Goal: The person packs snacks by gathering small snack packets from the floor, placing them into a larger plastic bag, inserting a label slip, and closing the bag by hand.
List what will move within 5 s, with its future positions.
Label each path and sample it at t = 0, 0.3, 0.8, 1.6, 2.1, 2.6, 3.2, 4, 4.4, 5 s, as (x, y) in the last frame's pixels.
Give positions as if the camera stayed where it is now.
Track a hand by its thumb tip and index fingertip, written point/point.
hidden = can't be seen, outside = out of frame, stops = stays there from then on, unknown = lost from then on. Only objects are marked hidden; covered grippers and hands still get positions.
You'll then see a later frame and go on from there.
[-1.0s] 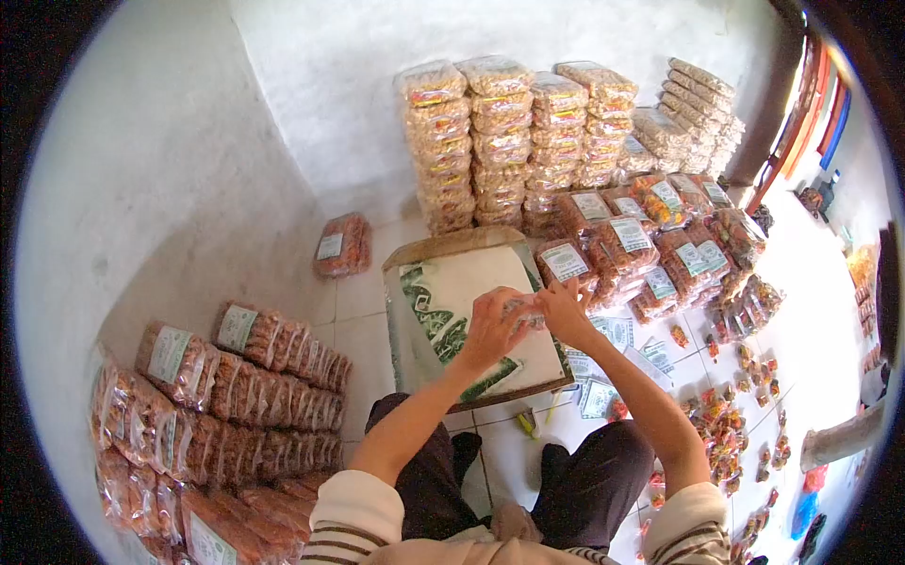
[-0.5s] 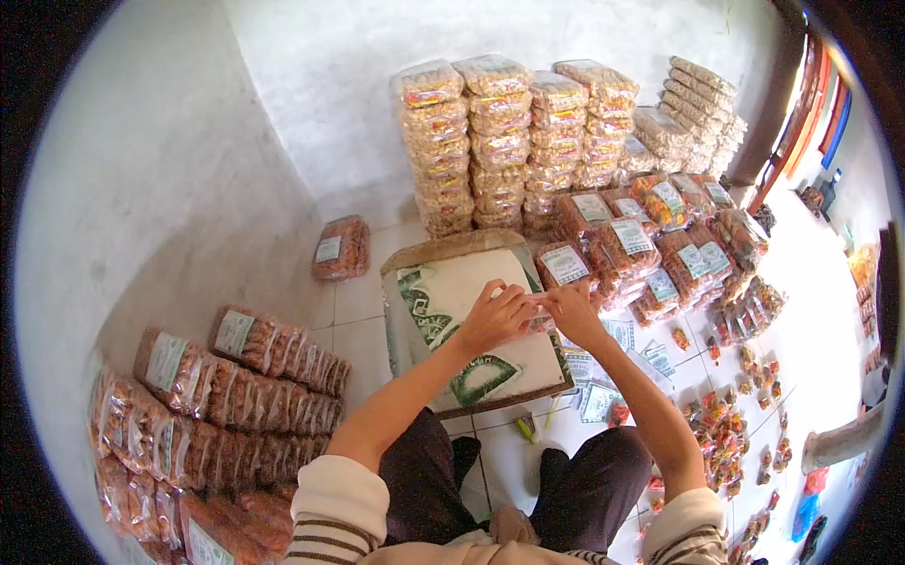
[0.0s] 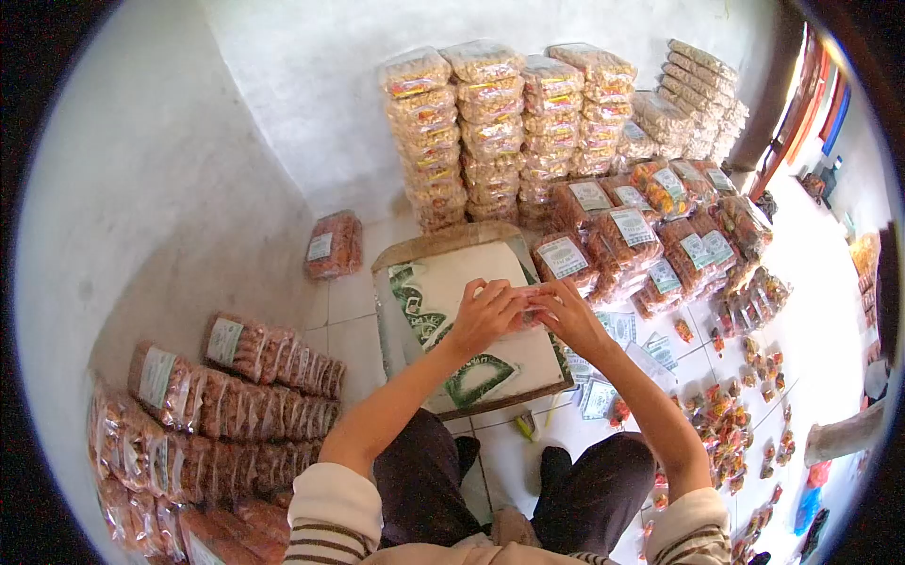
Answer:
clear bag of colorful snack packets with label: (525, 311) (523, 305) (518, 305) (512, 306) (501, 362) (505, 355) (510, 338) (515, 332) stops
yellow-green stapler: (525, 425) (525, 425) (525, 425) (525, 425) (525, 425) (525, 425) (525, 425) (538, 420) (534, 406) (534, 406)
left hand: (519, 312)/(521, 303) (514, 306)/(520, 296) (514, 304)/(527, 282) (516, 302)/(513, 291) (472, 350)/(467, 345) (509, 393)/(509, 395) (512, 386)/(510, 388) (521, 378)/(519, 380) (523, 381)/(521, 379) (523, 388)/(520, 391)
right hand: (539, 321)/(533, 303) (543, 315)/(537, 297) (542, 305)/(532, 291) (527, 305)/(525, 290) (532, 382)/(530, 376) (526, 407)/(520, 401) (530, 423)/(554, 412) (548, 403)/(538, 403) (547, 387)/(531, 388) (535, 382)/(528, 386)

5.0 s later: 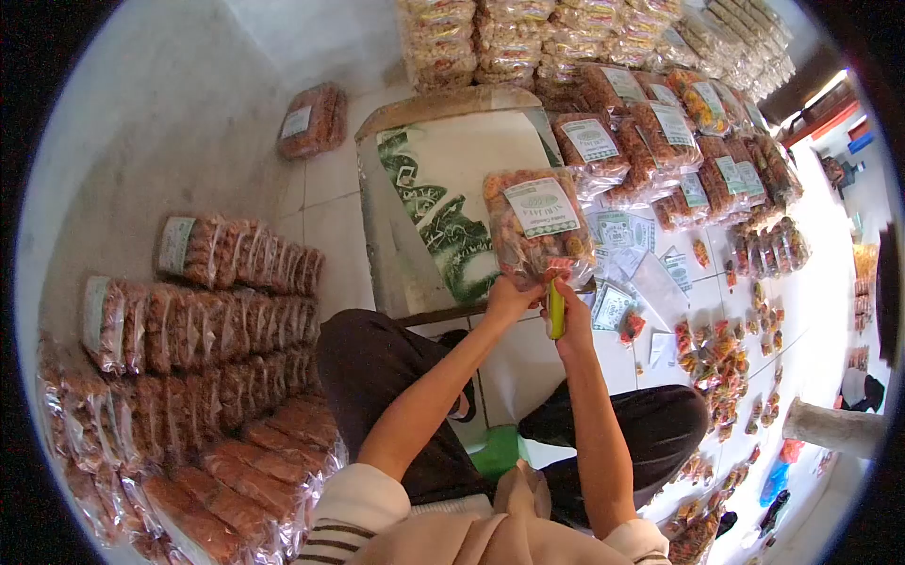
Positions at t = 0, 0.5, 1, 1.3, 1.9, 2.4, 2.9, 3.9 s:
clear bag of colorful snack packets with label: (539, 225) (533, 226) (522, 227) (521, 228) (549, 249) (713, 289) (779, 287) (706, 262)
yellow-green stapler: (556, 311) (544, 311) (541, 338) (537, 342) (537, 342) (537, 342) (537, 342) hidden
left hand: (543, 286)/(537, 290) (536, 284)/(535, 289) (526, 285)/(521, 287) (527, 286)/(509, 274) (525, 278)/(515, 253) (660, 343)/(664, 296) (739, 316)/(731, 241) (694, 253)/(689, 244)
right hand: (560, 282)/(549, 285) (549, 284)/(542, 288) (537, 329)/(555, 335) (576, 323)/(593, 317) (581, 272)/(568, 260) (719, 364)/(706, 320) (772, 356)/(775, 322) (723, 280)/(731, 277)

